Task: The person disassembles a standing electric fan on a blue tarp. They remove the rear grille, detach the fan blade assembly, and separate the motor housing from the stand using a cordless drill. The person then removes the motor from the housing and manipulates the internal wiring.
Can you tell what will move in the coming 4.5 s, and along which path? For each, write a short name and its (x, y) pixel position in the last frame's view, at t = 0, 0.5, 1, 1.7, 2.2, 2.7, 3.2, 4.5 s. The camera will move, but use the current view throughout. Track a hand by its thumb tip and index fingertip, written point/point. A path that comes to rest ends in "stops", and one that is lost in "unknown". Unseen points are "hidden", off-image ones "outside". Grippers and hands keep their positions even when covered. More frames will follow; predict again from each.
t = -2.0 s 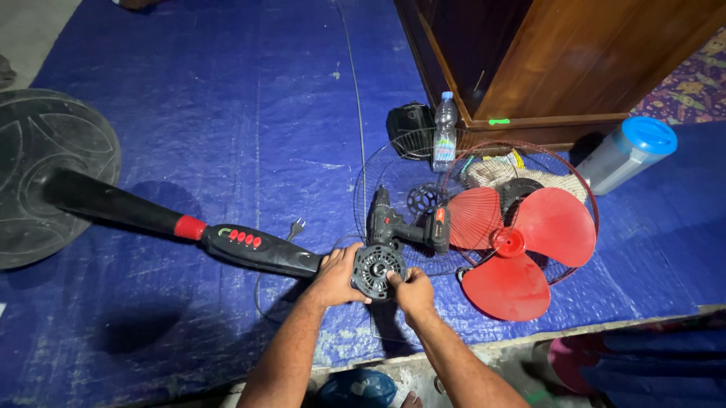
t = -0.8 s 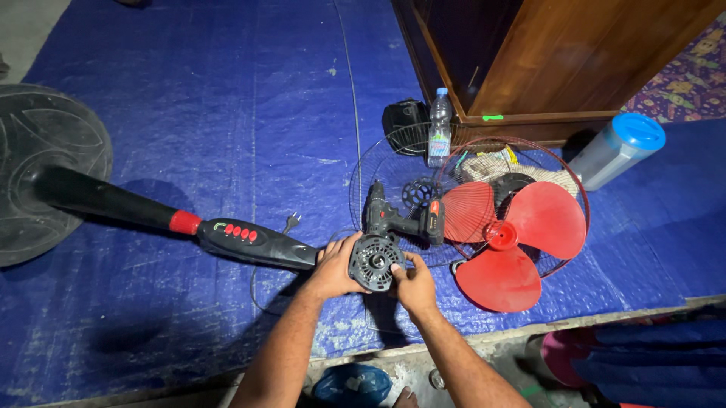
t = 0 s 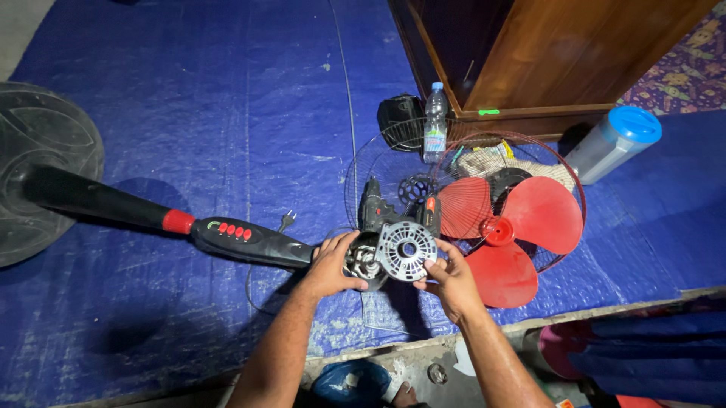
round black vented motor cover: (406, 250) (444, 272) (414, 289) (413, 291) (413, 285) (419, 282) (418, 288) (418, 288)
left hand: (366, 290)/(355, 232) (362, 285)/(354, 231) (364, 286)/(355, 230) (364, 287)/(355, 231) (363, 290)/(351, 230) (359, 294)/(349, 235) (348, 294)/(339, 239) (282, 250)/(294, 219)
right hand: (427, 261)/(429, 243) (461, 286)/(462, 279) (430, 313)/(429, 304) (429, 314)/(424, 279) (418, 306)/(420, 276) (432, 286)/(441, 279) (368, 301)/(391, 245) (392, 263)/(421, 211)

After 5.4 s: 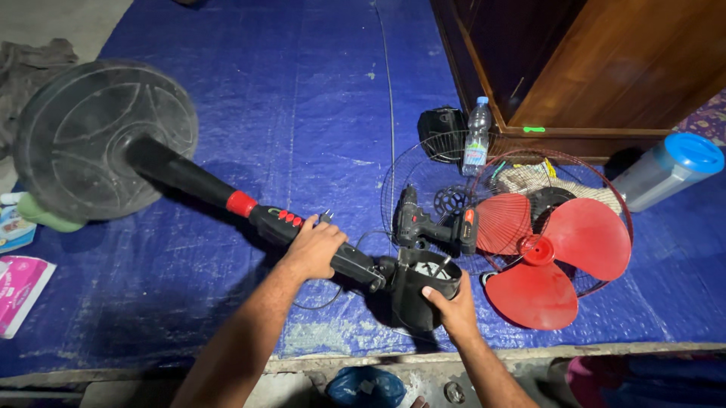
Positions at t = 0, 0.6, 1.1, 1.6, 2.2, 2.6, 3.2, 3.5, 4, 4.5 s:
black pedestal fan body with round base: (268, 220) (275, 220) (287, 219) (288, 214) (293, 197) (303, 177) (331, 199) (352, 213) (357, 232) (366, 235)
left hand: (328, 269)/(343, 241) (331, 279)/(337, 237) (309, 236)/(307, 231) (319, 225)/(310, 217) (317, 222)/(304, 211) (312, 206)/(307, 192) (318, 241)/(314, 198) (327, 254)/(333, 203) (327, 260)/(350, 214) (355, 255)/(362, 215)
right hand: (426, 290)/(443, 271) (427, 303)/(430, 290) (426, 312)/(423, 304) (426, 309)/(426, 302) (394, 345)/(392, 342) (376, 357)/(365, 343) (388, 309)/(387, 285) (396, 248)/(393, 216) (410, 234)/(413, 229) (412, 238)/(415, 235)

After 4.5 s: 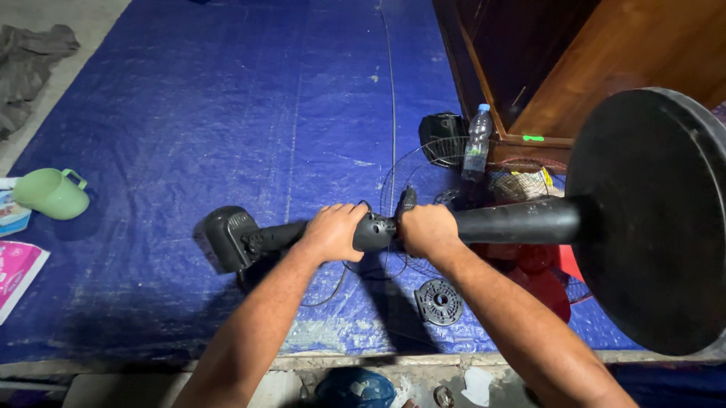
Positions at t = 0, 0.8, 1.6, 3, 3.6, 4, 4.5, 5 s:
left hand: (356, 252)/(364, 213) (367, 256)/(361, 212) (401, 236)/(401, 216) (405, 246)/(404, 209) (405, 235)/(402, 209) (406, 243)/(401, 213) (402, 241)/(398, 217) (400, 240)/(395, 215)
right hand: (412, 237)/(415, 234) (417, 251)/(424, 227) (447, 242)/(447, 225) (438, 235)/(435, 215) (436, 232)/(431, 208) (432, 221)/(427, 206) (425, 217)/(424, 208) (428, 216)/(427, 207)

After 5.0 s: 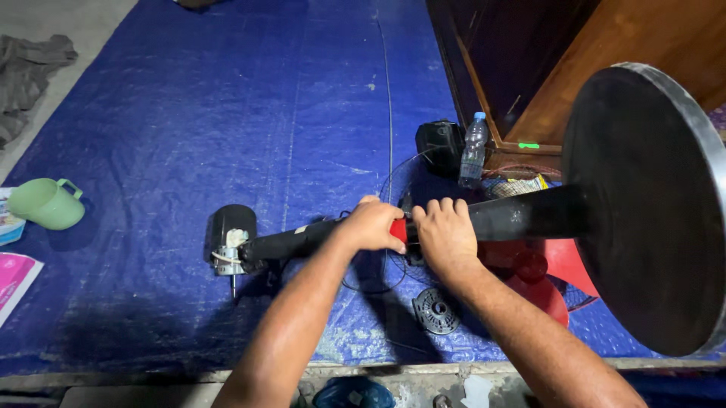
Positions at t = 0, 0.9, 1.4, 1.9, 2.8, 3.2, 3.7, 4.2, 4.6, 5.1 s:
black pedestal fan body with round base: (358, 235) (357, 232) (356, 233) (354, 235) (345, 239) (344, 240) (339, 239) (330, 242) (342, 241) (343, 243)
left hand: (397, 251)/(392, 227) (397, 247)/(396, 214) (393, 245)/(399, 215) (377, 263)/(386, 214) (355, 256)/(362, 230) (356, 258)/(362, 232) (353, 255)/(360, 229) (345, 255)/(352, 229) (374, 239)/(375, 233) (372, 243)/(375, 240)
right hand: (426, 228)/(425, 219) (425, 224)/(424, 214) (424, 222)/(422, 214) (427, 224)/(424, 211) (429, 226)/(425, 213) (439, 227)/(434, 215) (448, 223)/(442, 211) (446, 228)/(439, 215) (436, 233)/(432, 216) (406, 236)/(407, 231)

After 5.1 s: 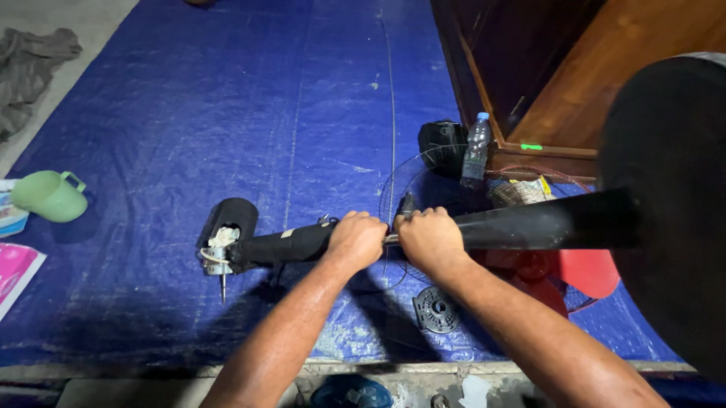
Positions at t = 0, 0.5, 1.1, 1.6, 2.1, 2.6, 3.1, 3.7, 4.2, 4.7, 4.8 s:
black pedestal fan body with round base: (346, 239) (344, 242) (338, 238) (331, 237) (328, 239) (333, 240) (332, 245) (334, 246) (329, 251) (338, 253) (337, 252)
left hand: (375, 241)/(378, 237) (379, 248)/(379, 242) (370, 244)/(372, 240) (365, 244)/(367, 242) (361, 249)/(363, 245) (366, 249)/(366, 246) (364, 252)/(365, 248) (364, 247)/(363, 243) (412, 251)/(405, 244) (419, 253)/(411, 250) (420, 254)/(413, 249)
right hand: (409, 234)/(411, 230) (418, 244)/(420, 240) (418, 239)/(423, 234) (427, 237)/(433, 232) (442, 238)/(445, 231) (460, 241)/(464, 232) (480, 250)/(482, 234) (477, 236)/(476, 226) (478, 252)/(481, 242) (490, 254)/(494, 245) (488, 249)/(493, 235)

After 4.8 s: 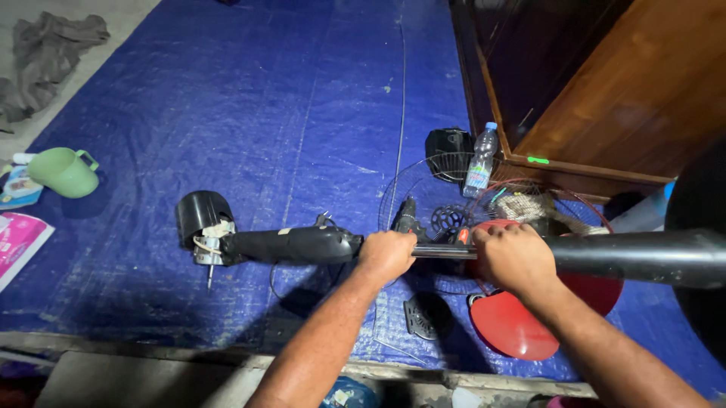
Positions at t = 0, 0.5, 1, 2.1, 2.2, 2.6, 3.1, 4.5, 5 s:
black pedestal fan body with round base: (331, 245) (340, 251) (332, 255) (337, 263) (339, 267) (339, 270) (341, 268) stops
black cordless drill: (416, 230) (416, 230) (416, 230) (410, 217) (408, 216) (407, 206) (409, 185) (375, 204) (374, 202)
left hand: (414, 255)/(408, 249) (419, 275)/(412, 249) (283, 250)/(297, 244) (284, 255)/(302, 242) (289, 258)/(309, 245) (289, 261)/(311, 248) (290, 257)/(312, 245) (293, 252)/(311, 242) (294, 249)/(312, 242)
right hand: (481, 255)/(486, 242) (493, 259)/(494, 247) (489, 269)/(490, 261) (419, 246)/(420, 227) (417, 245)/(418, 223) (421, 227)/(423, 214) (447, 250)/(451, 241) (401, 253)/(402, 248) (402, 255)/(410, 251)

